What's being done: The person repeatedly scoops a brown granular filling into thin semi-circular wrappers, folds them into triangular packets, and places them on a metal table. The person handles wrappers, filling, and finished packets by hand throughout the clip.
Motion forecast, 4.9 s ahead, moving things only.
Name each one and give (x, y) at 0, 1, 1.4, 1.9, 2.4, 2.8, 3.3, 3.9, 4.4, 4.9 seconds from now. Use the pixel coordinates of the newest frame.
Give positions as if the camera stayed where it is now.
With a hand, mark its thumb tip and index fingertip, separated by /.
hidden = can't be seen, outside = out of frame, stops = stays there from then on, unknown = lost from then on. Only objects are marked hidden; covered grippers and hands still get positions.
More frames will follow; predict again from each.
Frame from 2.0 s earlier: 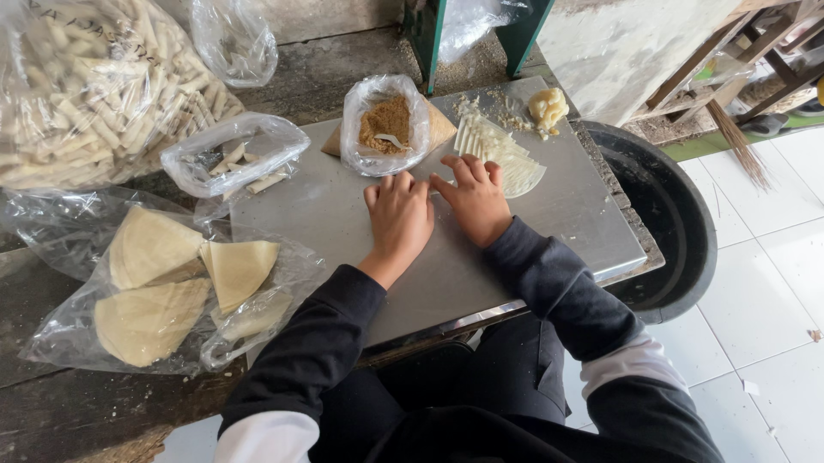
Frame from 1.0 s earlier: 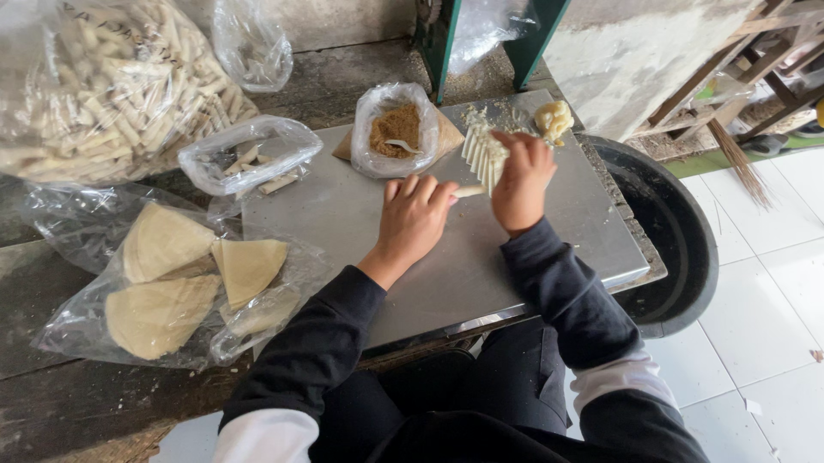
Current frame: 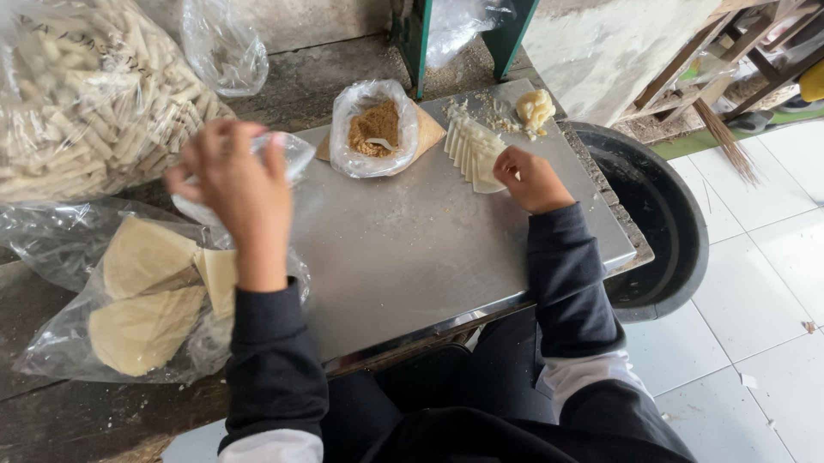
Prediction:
small white plastic spoon: (380, 143) (380, 143) (380, 143) (377, 141) (366, 135) (386, 132) (393, 121) (395, 121) (447, 143) (454, 189)
thin pastry wrapper: (489, 167) (448, 166) (425, 199) (425, 206) (429, 203) (426, 203) (427, 202) (427, 201) (436, 200) (440, 202)
left hand: (275, 135)/(262, 140) (411, 197)/(412, 195) (424, 201)/(410, 195) (418, 208)/(410, 197) (417, 209)/(411, 198) stops
right hand: (498, 173)/(499, 169) (453, 174)/(447, 168) (427, 174)/(426, 162) (389, 152)/(383, 138) (375, 140)/(368, 134) (398, 119)/(394, 121) (412, 110)/(406, 110) (418, 107)/(410, 108) (487, 131)/(475, 132) (487, 180)/(477, 178)

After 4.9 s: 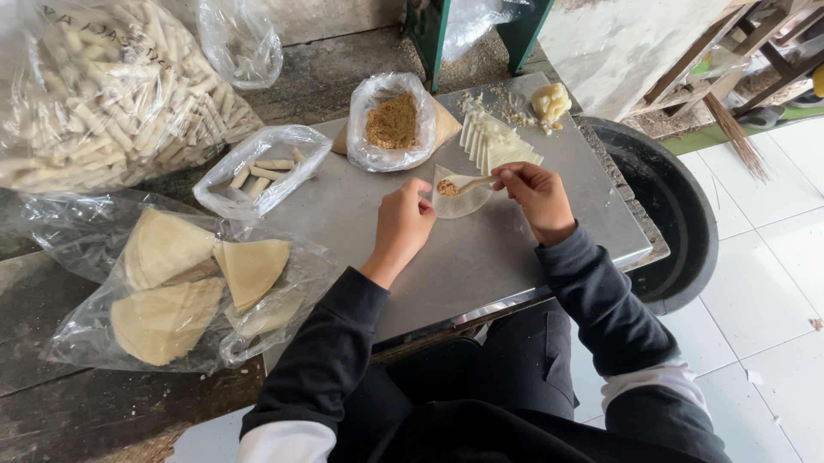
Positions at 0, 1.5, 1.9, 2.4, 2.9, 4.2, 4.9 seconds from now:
small white plastic spoon: (470, 183) (449, 111) (389, 132) stops
left hand: (429, 205)/(426, 189) (435, 201)/(436, 181) (447, 204)/(444, 198) (454, 212)/(450, 205) (450, 204)/(447, 205) (443, 191)/(434, 192) (440, 184)/(433, 184)
right hand: (504, 173)/(494, 172) (484, 123)/(477, 113) (480, 153)/(482, 152) (479, 187)/(482, 182) (460, 204)/(453, 196) (451, 193)/(456, 183) (449, 185)/(453, 178)

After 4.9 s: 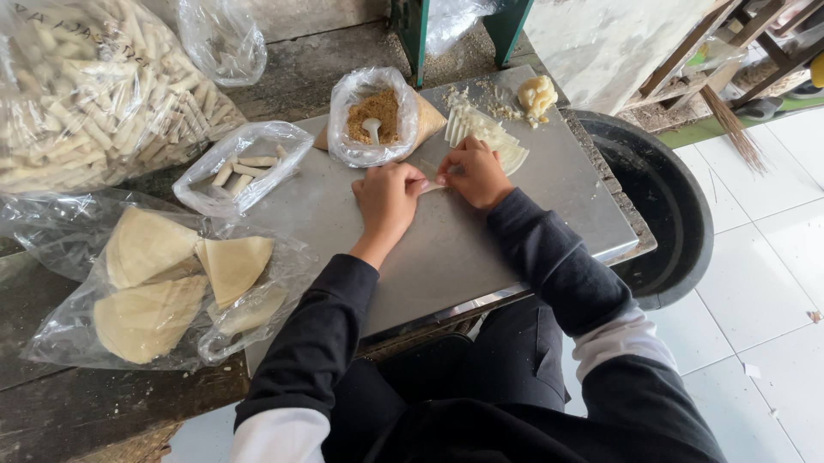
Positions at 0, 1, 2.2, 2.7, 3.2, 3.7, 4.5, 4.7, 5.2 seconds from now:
thin pastry wrapper: (433, 184) (432, 184) (428, 165) (287, 114) (231, 145) (256, 158) hidden hidden hidden
thin pastry wrapper: hidden hidden hidden (488, 151) (487, 138) (434, 181) (430, 196) stops
left hand: (427, 181)/(420, 182) (427, 183)/(420, 183) (431, 171)/(417, 171) (271, 117)/(288, 131) (228, 147)/(214, 164) (252, 160)/(236, 175) (435, 204)/(412, 192) (434, 205)/(412, 194) (426, 199)/(416, 194)
right hand: (437, 183)/(441, 175) (443, 183)/(443, 177) (496, 148)/(467, 128) (487, 171)/(488, 167) (496, 131)/(495, 127) (425, 200)/(426, 197) (388, 163)/(377, 140) (381, 160)/(369, 138) (370, 118)/(366, 113)

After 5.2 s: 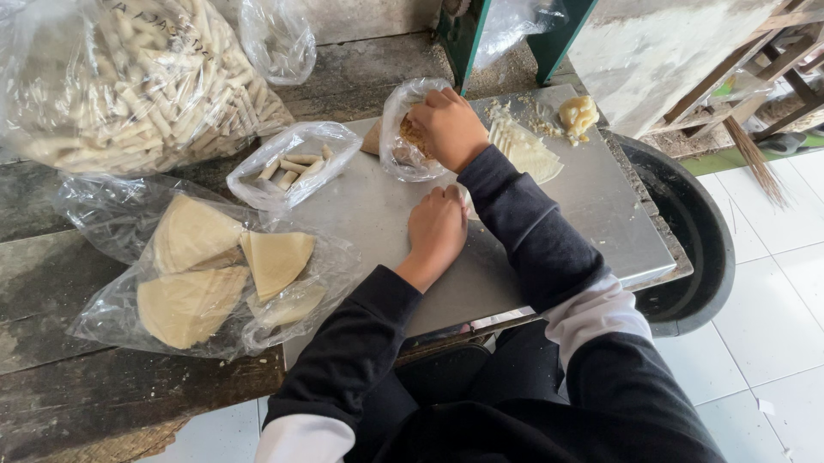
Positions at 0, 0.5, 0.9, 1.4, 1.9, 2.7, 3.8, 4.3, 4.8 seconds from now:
small white plastic spoon: (415, 125) (440, 118) (437, 115) (495, 144) (500, 202) (512, 230) (431, 142) stops
right hand: (419, 123)/(415, 118) (464, 98)/(454, 101) (465, 99)/(453, 101) (546, 131)/(531, 133) (534, 198)/(525, 195) (527, 252)/(517, 241) (501, 225)/(511, 219) (476, 220)/(479, 211) (479, 222)/(473, 216)

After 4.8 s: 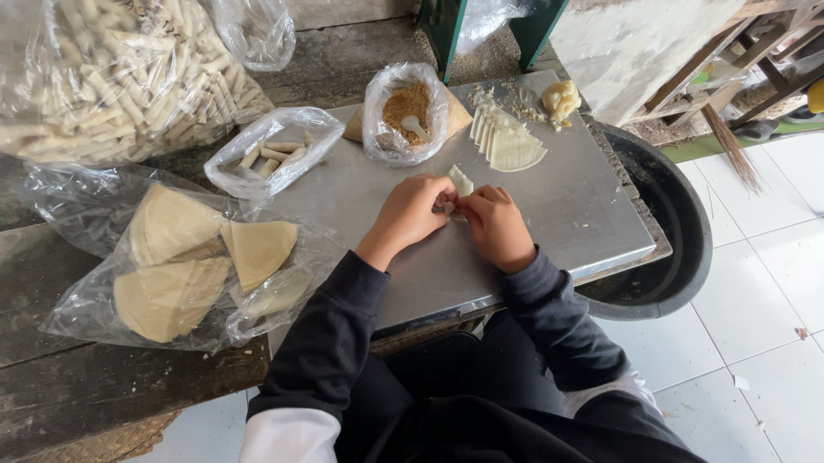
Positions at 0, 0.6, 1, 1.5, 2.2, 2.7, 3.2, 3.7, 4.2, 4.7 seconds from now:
thin pastry wrapper: (460, 192) (458, 192) (454, 196) (453, 198) (451, 192) (451, 188) (450, 190) (451, 190) (446, 190) (452, 177)
left hand: (448, 210)/(450, 197) (456, 209)/(447, 202) (452, 193)/(445, 189) (448, 193)/(447, 193) (449, 190)/(443, 188) (448, 183)/(437, 182) (447, 190)/(439, 187) (450, 192)/(444, 188) (442, 185)/(433, 178) (446, 185)/(441, 180)
right hand: (463, 210)/(457, 203) (460, 206)/(459, 200) (461, 202)/(461, 197) (460, 201)/(465, 194) (459, 195)/(467, 191) (460, 189)/(468, 183) (459, 189)/(462, 183) (463, 187)/(461, 182) (466, 201)/(459, 175) (493, 156)/(465, 131)

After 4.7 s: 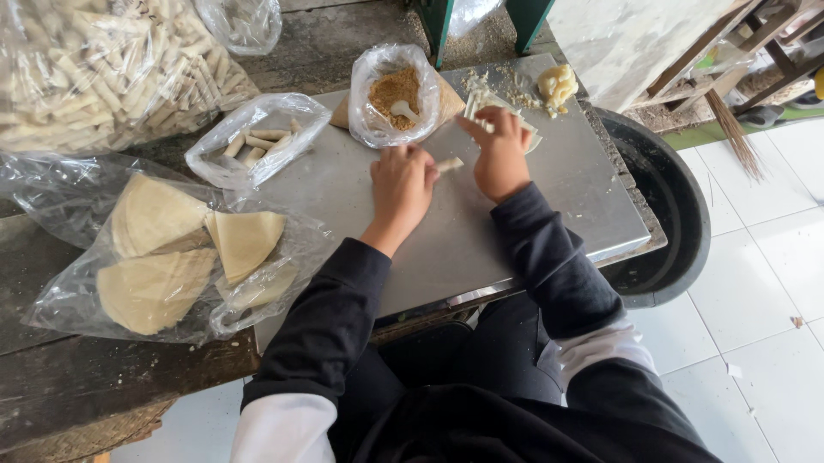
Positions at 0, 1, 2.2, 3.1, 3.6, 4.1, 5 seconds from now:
small white plastic spoon: (404, 112) (404, 112) (404, 112) (404, 112) (395, 102) (399, 99) (407, 94)
thin pastry wrapper: hidden (504, 140) (481, 128) (452, 176) (447, 175) (445, 181) (448, 182)
left hand: (439, 174)/(435, 169) (347, 117)/(355, 95) (442, 168)/(444, 165) (440, 187)/(420, 179) (440, 189)/(419, 180) (430, 180)/(423, 174) (427, 180)/(424, 170)
right hand: (488, 144)/(459, 118) (493, 170)/(498, 146) (480, 143)/(477, 138) (424, 146)/(414, 113) (408, 113)/(406, 98) (405, 77)/(409, 79) (416, 74)/(419, 82)

